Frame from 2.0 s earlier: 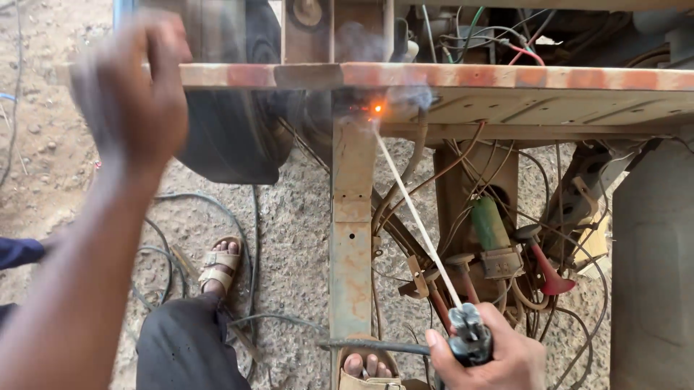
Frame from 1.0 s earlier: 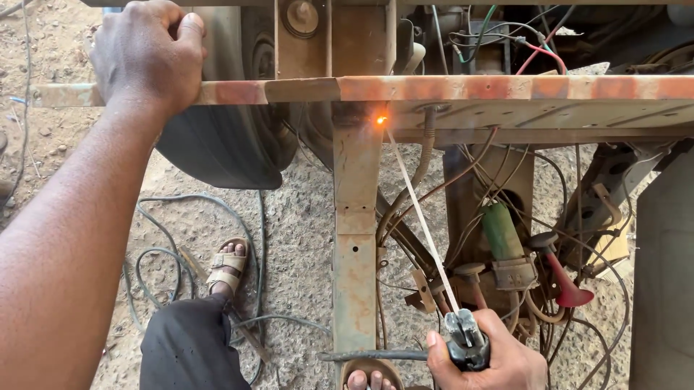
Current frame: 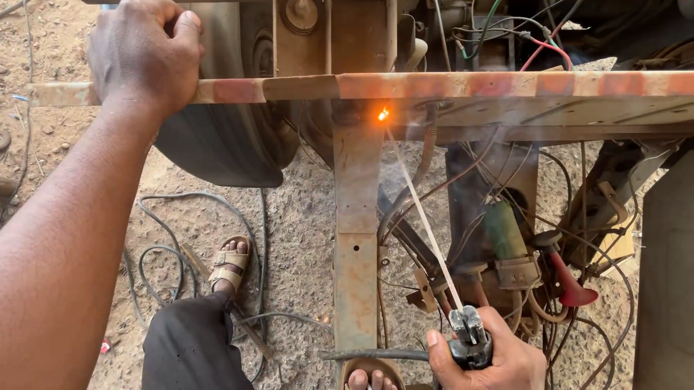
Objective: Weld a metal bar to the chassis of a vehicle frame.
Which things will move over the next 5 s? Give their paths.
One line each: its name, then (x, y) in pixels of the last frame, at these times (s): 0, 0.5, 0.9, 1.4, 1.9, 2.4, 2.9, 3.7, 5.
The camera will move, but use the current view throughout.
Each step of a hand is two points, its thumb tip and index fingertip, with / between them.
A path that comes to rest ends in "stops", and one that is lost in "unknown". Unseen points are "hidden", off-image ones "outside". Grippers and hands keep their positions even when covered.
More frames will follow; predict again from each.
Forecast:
black electrode holder with welding rod: (470, 337) (470, 342) (468, 334) (460, 340) (452, 334) (455, 341) (438, 338) (436, 334) (430, 330)
left hand: (189, 16)/(194, 41) (186, 16)/(191, 41) (185, 15)/(191, 44) (185, 17)/(188, 42) (186, 20)/(191, 45) (183, 19)/(187, 47) (185, 20)/(173, 36) (185, 18)/(173, 31) (185, 13)/(165, 26)
right hand: (431, 330)/(455, 322) (433, 337)/(457, 330) (429, 329)/(454, 322) (428, 337)/(447, 329) (420, 325)/(441, 318) (421, 327)/(442, 320) (410, 325)/(434, 319) (408, 320)/(434, 318) (403, 320)/(431, 316)

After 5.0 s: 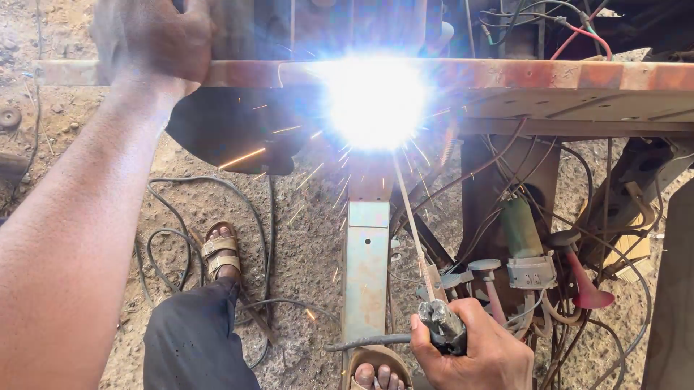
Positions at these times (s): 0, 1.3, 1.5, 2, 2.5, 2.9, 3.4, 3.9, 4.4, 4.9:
black electrode holder with welding rod: (444, 327) (447, 334) (451, 332) (450, 329) (511, 329) (532, 321) (454, 341) (446, 324) (464, 331) (466, 322)
left hand: outside/(178, 1) outside/(181, 5) outside/(183, 4) outside/(202, 30) outside/(203, 26) outside/(206, 19) outside/(201, 14) stops
right hand: (416, 316)/(445, 313) (419, 318)/(446, 314) (420, 318)/(449, 315) (419, 316)/(448, 312) (480, 310)/(491, 314) (501, 299)/(487, 311) (424, 330)/(445, 327) (419, 317)/(441, 316) (432, 322)/(450, 328) (433, 315)/(451, 320)

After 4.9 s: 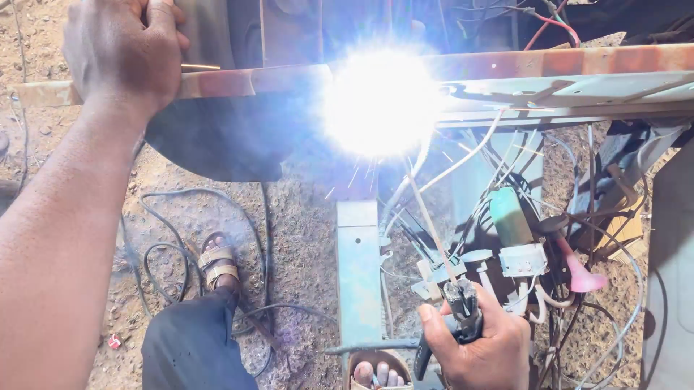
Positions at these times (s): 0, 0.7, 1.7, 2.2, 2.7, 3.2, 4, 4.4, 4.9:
black electrode holder with welding rod: (462, 314) (460, 323) (490, 352) (516, 319) (464, 285) (460, 277) (443, 289) (470, 285) (456, 287)
left hand: outside/(177, 28) outside/(177, 30) outside/(184, 23) outside outside outside outside outside outside
right hand: (429, 309)/(447, 313) (425, 314)/(445, 321) (454, 356)/(468, 340) (483, 344)/(482, 295) (442, 282)/(450, 266) (438, 278)/(447, 263) (441, 293)/(446, 269) (446, 292)/(456, 276) (429, 289)/(446, 275)

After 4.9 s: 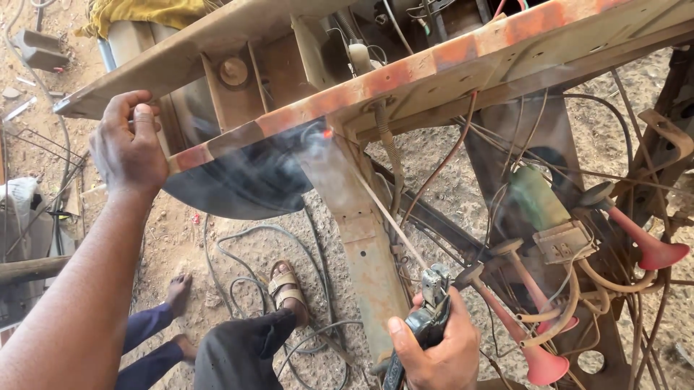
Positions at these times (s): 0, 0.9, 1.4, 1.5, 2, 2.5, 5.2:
black electrode holder with welding rod: (428, 315) (426, 313) (432, 313) (432, 310) (431, 311) (464, 300) outside
left hand: (140, 106)/(149, 99) (145, 106)/(152, 99) (146, 105)/(155, 100) (147, 106)/(155, 101) (147, 106)/(157, 102) (142, 114)/(153, 109) (118, 196)/(118, 162)
right hand: (396, 320)/(420, 303) (393, 318)/(417, 300) (401, 317)/(422, 300) (401, 317)/(422, 301) (399, 314)/(419, 296) (439, 306)/(450, 283) outside

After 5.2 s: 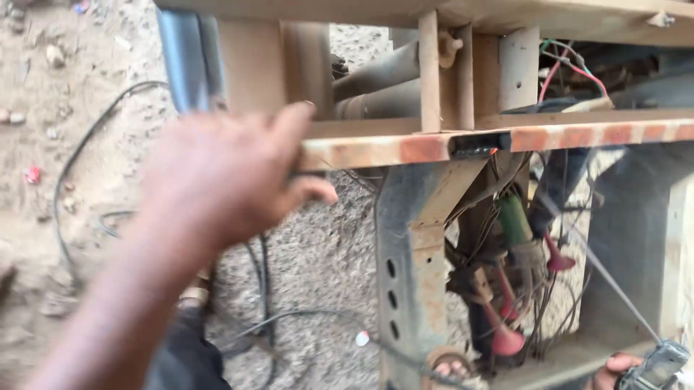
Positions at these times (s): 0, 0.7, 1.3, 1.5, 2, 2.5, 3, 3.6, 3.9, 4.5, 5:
black electrode holder with welding rod: (654, 370) outside (487, 324) (448, 313) (419, 321) (466, 322) (407, 276) (395, 245) stops
left hand: (327, 187)/(280, 127) (291, 121)/(271, 128) (305, 127)/(288, 136) unknown
right hand: (628, 372)/(615, 374) outside/(497, 370) (512, 342)/(499, 314) (462, 347)/(461, 330) (436, 346)/(436, 332) (457, 338)/(464, 328) (396, 259)/(423, 261) (375, 228)/(404, 239) stops

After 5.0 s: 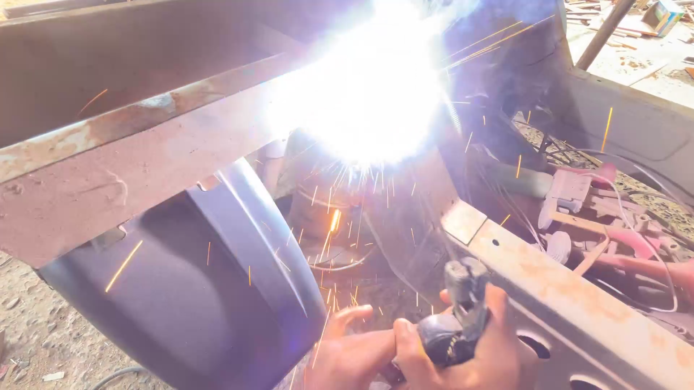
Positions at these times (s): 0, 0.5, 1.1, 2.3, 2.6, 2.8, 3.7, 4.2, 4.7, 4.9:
black electrode holder with welding rod: (458, 320) (415, 334) (399, 334) (413, 332) (485, 338) (496, 341) (376, 329) (476, 315) (457, 296) (448, 294)
left hand: (405, 370)/(409, 347) (389, 374)/(387, 351) (373, 383)/(381, 352) (379, 387)/(389, 348) (398, 374)/(389, 358) (274, 264)/(247, 238) (58, 151)/outside (377, 311)/(380, 303) (397, 325)/(401, 316) (398, 333)/(402, 313)
right hand: (406, 326)/(455, 295) (384, 350)/(430, 295) (370, 337)/(418, 290) (381, 340)/(424, 293) (433, 336)/(473, 301) (444, 332)/(489, 296) (353, 328)/(387, 269) (421, 306)/(466, 278) (408, 301)/(443, 272) (402, 301)/(438, 273)

